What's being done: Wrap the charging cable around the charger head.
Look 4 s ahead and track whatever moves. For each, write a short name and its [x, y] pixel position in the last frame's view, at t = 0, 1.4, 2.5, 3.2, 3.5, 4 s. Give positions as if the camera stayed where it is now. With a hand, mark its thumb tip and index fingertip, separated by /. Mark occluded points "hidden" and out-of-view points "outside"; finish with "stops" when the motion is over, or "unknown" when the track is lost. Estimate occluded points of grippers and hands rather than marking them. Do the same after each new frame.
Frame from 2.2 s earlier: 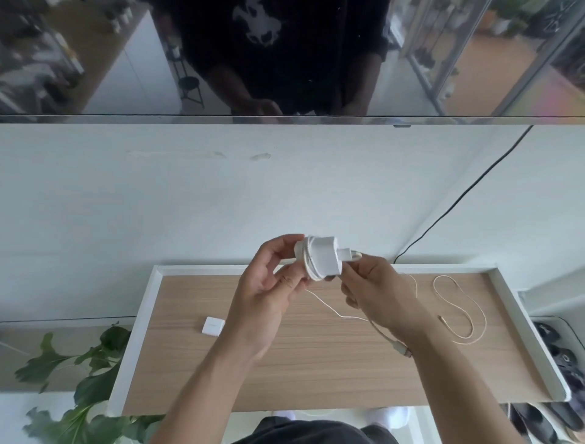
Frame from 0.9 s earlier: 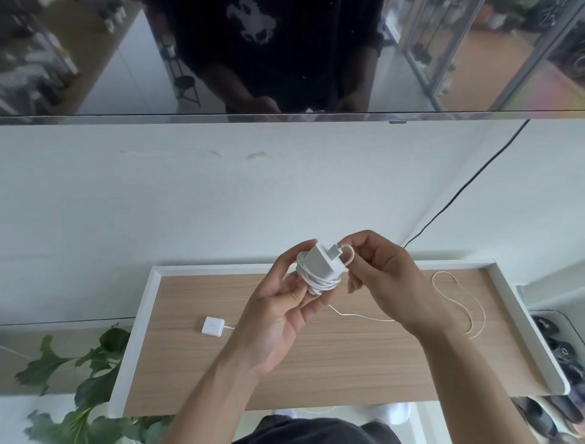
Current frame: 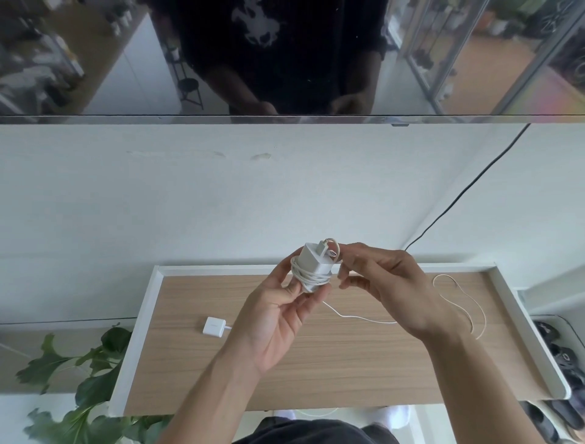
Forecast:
white charger with wound cable: [313, 265] [310, 260] [293, 253] [277, 258] [275, 269] [267, 305]
left hand: [308, 285]/[313, 255] [302, 279]/[306, 243] [289, 270]/[290, 241] [272, 273]/[274, 247] [268, 283]/[270, 257] [254, 307]/[250, 298]
right hand: [349, 259]/[330, 258] [341, 253]/[345, 242] [347, 239]/[354, 238] [334, 259]/[339, 252] [326, 265]/[323, 254] [299, 304]/[282, 293]

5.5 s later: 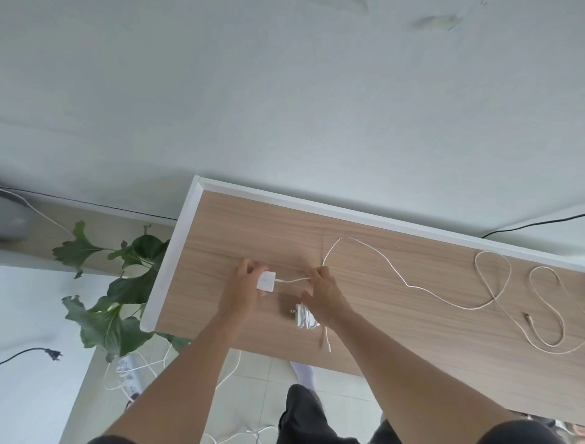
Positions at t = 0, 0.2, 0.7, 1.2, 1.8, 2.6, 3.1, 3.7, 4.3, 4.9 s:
white square charger with long cable: [266, 281] [277, 280] [375, 260] [511, 255] [492, 258] [515, 307] outside [507, 256] [566, 321] [533, 279]
left hand: [261, 294]/[267, 269] [283, 295]/[279, 271] [358, 264]/[361, 243] [462, 260]/[465, 242] [468, 260]/[444, 236] [436, 273]/[447, 231] [530, 312]/[528, 271] [464, 245]/[448, 231] [478, 282]/[471, 238] [481, 260]/[468, 244]
right hand: [305, 293]/[304, 271] [314, 282]/[311, 279] [412, 244]/[405, 248] [520, 265]/[502, 240] [500, 279]/[485, 272] outside/[580, 298] [530, 256]/[510, 259] [494, 271]/[470, 289] [557, 268]/[553, 284] [487, 277]/[474, 318]

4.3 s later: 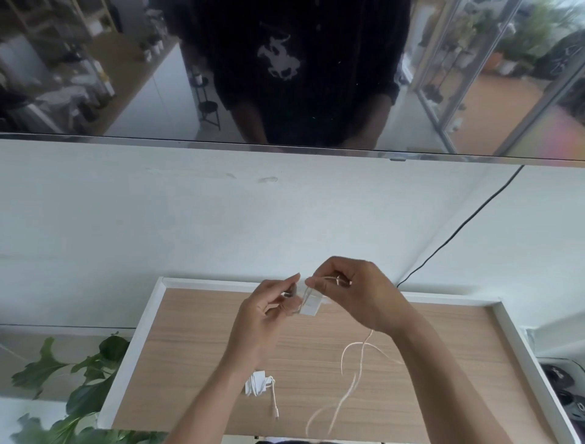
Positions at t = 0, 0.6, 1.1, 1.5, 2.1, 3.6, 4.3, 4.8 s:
white square charger with long cable: [309, 298] [309, 286] [301, 299] [317, 331] [307, 290] [281, 279] [293, 279] [293, 268]
left hand: [299, 297]/[298, 275] [293, 283]/[298, 279] [294, 292]/[287, 288] [300, 319]/[310, 303] [290, 290]/[293, 282] [270, 284]/[267, 270] [278, 279]/[282, 267] [275, 269]/[279, 261]
right hand: [314, 278]/[321, 288] [314, 297]/[314, 323] [297, 327]/[313, 345] [321, 276]/[323, 284] [311, 301]/[306, 333] [306, 301]/[306, 316] [345, 251]/[336, 266] [328, 279]/[315, 301]

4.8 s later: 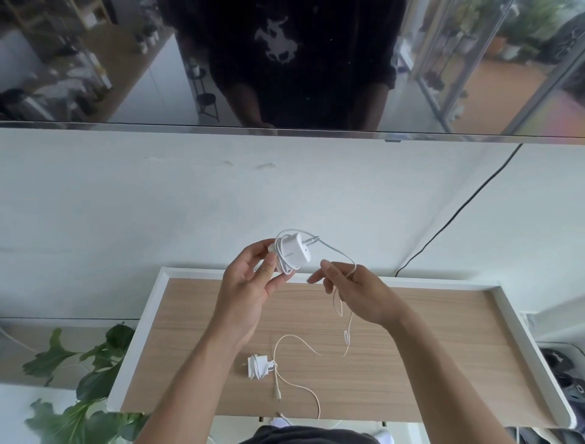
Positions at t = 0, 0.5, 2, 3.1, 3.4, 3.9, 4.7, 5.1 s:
white square charger with long cable: [292, 252] [292, 247] [316, 278] [308, 288] [306, 268] [278, 264] [323, 302] [289, 258]
left hand: [273, 252]/[277, 245] [273, 253]/[284, 244] [295, 272]/[301, 258] [291, 278]/[302, 269] [288, 262]/[294, 252] [266, 267]/[263, 257] [305, 290]/[313, 279] [274, 260]/[275, 253]
right hand: [326, 261]/[313, 283] [314, 290]/[326, 331] [313, 255]/[330, 275] [318, 244]/[317, 255] [322, 256]/[331, 279] [300, 292]/[297, 308] [322, 253]/[322, 269] [312, 274]/[308, 304]

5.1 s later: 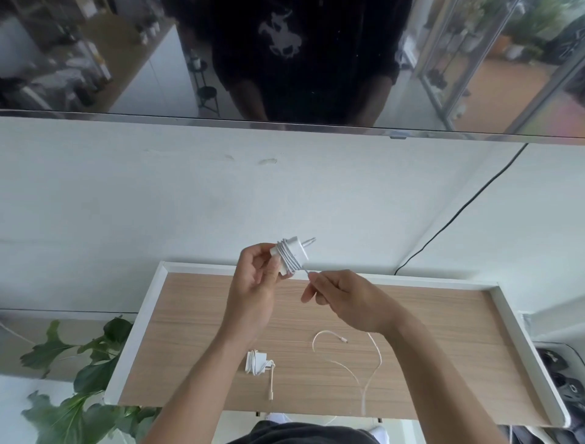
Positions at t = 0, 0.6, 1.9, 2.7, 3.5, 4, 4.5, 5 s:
white square charger with long cable: [291, 255] [313, 294] [308, 295] [286, 259] [308, 275] [284, 265] [313, 281] [277, 253]
left hand: [275, 256]/[276, 249] [296, 289]/[304, 273] [291, 284]/[299, 272] [269, 259]/[275, 257] [287, 271]/[295, 257] [272, 265]/[271, 253] [294, 276]/[302, 263] [259, 254]/[267, 254]
right hand: [314, 271]/[309, 301] [323, 247]/[326, 270] [300, 261]/[322, 266] [306, 270]/[304, 292] [317, 268]/[332, 283] [302, 267]/[307, 288] [315, 251]/[325, 274] [329, 260]/[306, 261]

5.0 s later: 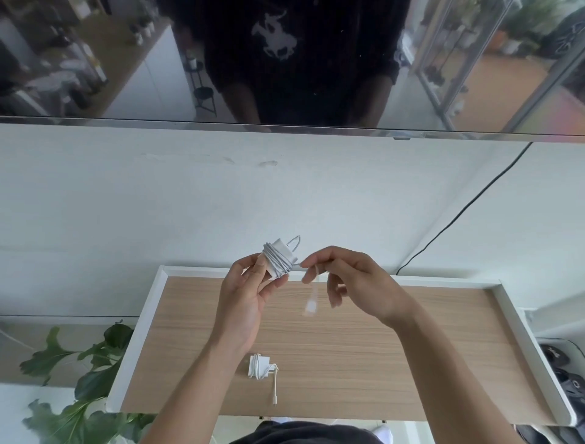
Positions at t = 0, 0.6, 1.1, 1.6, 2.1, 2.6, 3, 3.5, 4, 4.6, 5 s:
white square charger with long cable: [279, 258] [294, 275] [313, 296] [289, 281] [292, 279] [297, 284] [296, 287] [292, 284] [303, 304] [302, 305] [299, 299]
left hand: [261, 258]/[269, 259] [282, 268]/[280, 268] [299, 287]/[299, 264] [281, 290]/[290, 265] [278, 279]/[288, 263] [284, 282]/[296, 267] [281, 282]/[295, 272] [277, 277]/[296, 267] [288, 296]/[305, 290] [291, 292]/[307, 280] [284, 294]/[300, 279]
right hand: [333, 264]/[309, 265] [301, 274]/[306, 282] [319, 259]/[328, 267] [335, 250]/[328, 251] [309, 270]/[320, 258] [308, 279]/[310, 269] [311, 283]/[313, 261] [318, 260]/[318, 267] [325, 240]/[320, 247] [307, 244]/[304, 250] [327, 237]/[316, 230]

